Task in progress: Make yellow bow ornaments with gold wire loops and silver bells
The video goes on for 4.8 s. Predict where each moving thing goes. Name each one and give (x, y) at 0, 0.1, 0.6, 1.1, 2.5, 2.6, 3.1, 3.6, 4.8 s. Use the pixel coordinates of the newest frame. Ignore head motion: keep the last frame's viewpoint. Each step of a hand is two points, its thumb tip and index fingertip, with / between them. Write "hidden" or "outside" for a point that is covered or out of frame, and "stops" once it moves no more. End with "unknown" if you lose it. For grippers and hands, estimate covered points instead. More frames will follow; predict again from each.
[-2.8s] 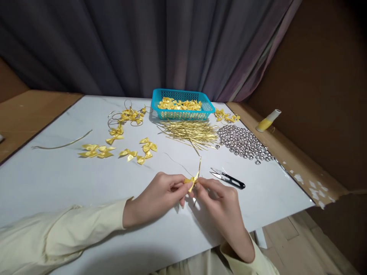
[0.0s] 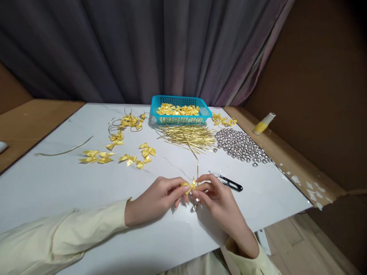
yellow ribbon bow: (192, 186) (191, 186) (191, 190) (196, 198) (196, 192) stops
left hand: (189, 188)/(189, 203) (188, 188)/(187, 202) (192, 190)/(185, 201) (188, 197)/(198, 182) (196, 196)/(190, 201) (197, 193)/(190, 209) (196, 184)/(187, 204) (195, 188)/(183, 202) (194, 187)/(184, 206)
right hand: (196, 190)/(196, 185) (196, 191)/(196, 186) (199, 195)/(201, 189) (202, 198)/(205, 185) (205, 189)/(200, 204) (203, 191)/(201, 208) (207, 190)/(207, 191) (205, 197)/(200, 195) (206, 202)/(198, 197)

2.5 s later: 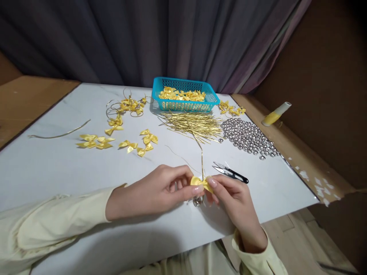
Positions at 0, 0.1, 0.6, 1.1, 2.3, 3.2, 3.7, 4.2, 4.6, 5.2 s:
yellow ribbon bow: (200, 183) (200, 186) (202, 181) (199, 184) (201, 184) (198, 183) (193, 174) (189, 170) (191, 173) (194, 185)
left hand: (201, 188)/(193, 192) (201, 185)/(193, 201) (201, 175)/(190, 196) (199, 179)/(186, 193) (199, 178)/(187, 198) (197, 183)/(184, 200) (193, 171)/(179, 189) (190, 167)/(182, 183) (192, 169)/(186, 184) (188, 180)/(185, 193)
right hand: (210, 181)/(204, 195) (208, 183)/(205, 199) (212, 181)/(212, 182) (210, 189)/(205, 187) (210, 194)/(203, 189) (213, 190)/(202, 191) (225, 190)/(219, 192) (289, 162)/(311, 153) (209, 185)/(208, 177) (201, 178)/(203, 175)

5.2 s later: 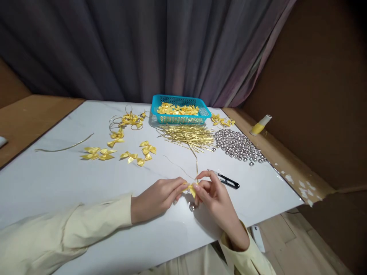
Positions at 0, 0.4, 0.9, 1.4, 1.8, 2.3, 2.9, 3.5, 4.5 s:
yellow ribbon bow: (190, 189) (183, 170) (178, 176) (172, 180) (173, 184) (173, 179) (167, 172) (156, 162) (156, 162)
silver bell: (193, 207) (193, 208) (189, 202) (185, 197) (187, 196) (188, 193) (182, 194) (179, 193) hidden
gold twist tie: (197, 176) (197, 176) (197, 176) (197, 176) (197, 176) (197, 176) (197, 176) (193, 184) (213, 188)
thin gold thread: (178, 167) hidden hidden hidden hidden hidden hidden hidden (184, 201)
left hand: (185, 185)/(183, 198) (183, 172)/(178, 185) (171, 184)/(180, 172) (167, 196)/(168, 199) (174, 187)/(185, 173) (172, 183)/(180, 167) (166, 207)/(183, 182) (178, 205)/(190, 179) (170, 192)/(184, 180)
right hand: (196, 183)/(198, 181) (192, 212)/(192, 208) (201, 194)/(194, 196) (189, 200)/(183, 200) (204, 186)/(198, 182) (192, 195)/(186, 193) (190, 198)/(180, 186) (199, 186)/(191, 174) (203, 245)/(190, 220)

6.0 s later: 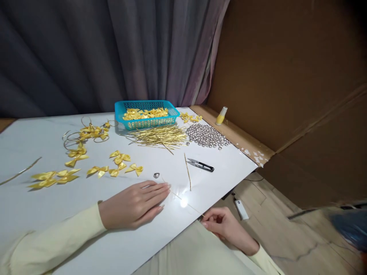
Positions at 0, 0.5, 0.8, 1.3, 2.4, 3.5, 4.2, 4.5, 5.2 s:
yellow ribbon bow: (134, 169) (134, 169) (134, 169) (134, 169) (136, 171) (146, 171) (128, 167) (141, 164) (147, 169)
silver bell: (156, 176) (156, 176) (156, 176) (156, 176) (151, 179) hidden (150, 168) (151, 165) (154, 171)
thin gold thread: (187, 203) (236, 190) (270, 163) hidden hidden hidden hidden hidden hidden
left hand: (159, 208)/(173, 194) (159, 208)/(173, 197) (150, 181)/(156, 169) unknown
right hand: (200, 226)/(202, 228) (245, 188)/(242, 179) (276, 146)/(273, 142) (202, 120)/(196, 119) (154, 179)/(152, 182) (152, 169)/(154, 176) (156, 166)/(146, 166) (160, 161)/(149, 151) (154, 167)/(157, 167)

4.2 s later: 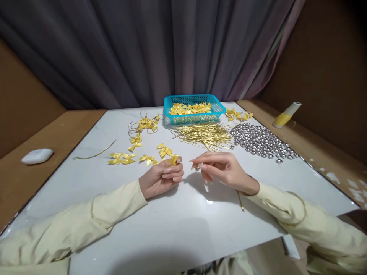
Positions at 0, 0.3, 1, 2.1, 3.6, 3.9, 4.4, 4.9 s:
yellow ribbon bow: (174, 160) (185, 158) (190, 165) (190, 164) (190, 164) (189, 166) (191, 171) (192, 173)
left hand: (180, 171)/(179, 164) (186, 163)/(187, 159) (191, 168)/(192, 166) (189, 166)/(191, 165) (190, 167)/(190, 166) (191, 168)/(191, 168) (193, 172)/(194, 172) (194, 174)/(194, 173)
right hand: (203, 167)/(193, 164) (208, 163)/(197, 148) (199, 165)/(200, 165) (201, 172)/(200, 175) (202, 171)/(199, 175) (202, 168)/(198, 172) (202, 166)/(198, 169) (203, 164)/(198, 165)

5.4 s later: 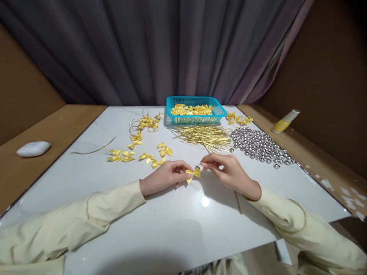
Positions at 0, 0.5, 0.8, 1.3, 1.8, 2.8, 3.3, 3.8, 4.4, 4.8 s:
yellow ribbon bow: (193, 175) (193, 176) (193, 176) (192, 171) (193, 167) (192, 171) stops
left hand: (194, 175)/(194, 175) (195, 176)/(194, 176) (195, 176)/(195, 176) (193, 171)/(194, 172) (191, 169)/(193, 167) (191, 171)/(192, 171) (192, 172)/(194, 170) (192, 172)/(190, 178) (194, 174)/(193, 180) (195, 175)/(193, 181)
right hand: (205, 165)/(202, 168) (208, 165)/(201, 170) (207, 166)/(201, 170) (205, 172)/(200, 175) (205, 164)/(204, 168) (200, 171)/(199, 175) (199, 171)/(197, 175) (200, 170)/(198, 175) (199, 171)/(198, 176) (207, 167)/(200, 171)

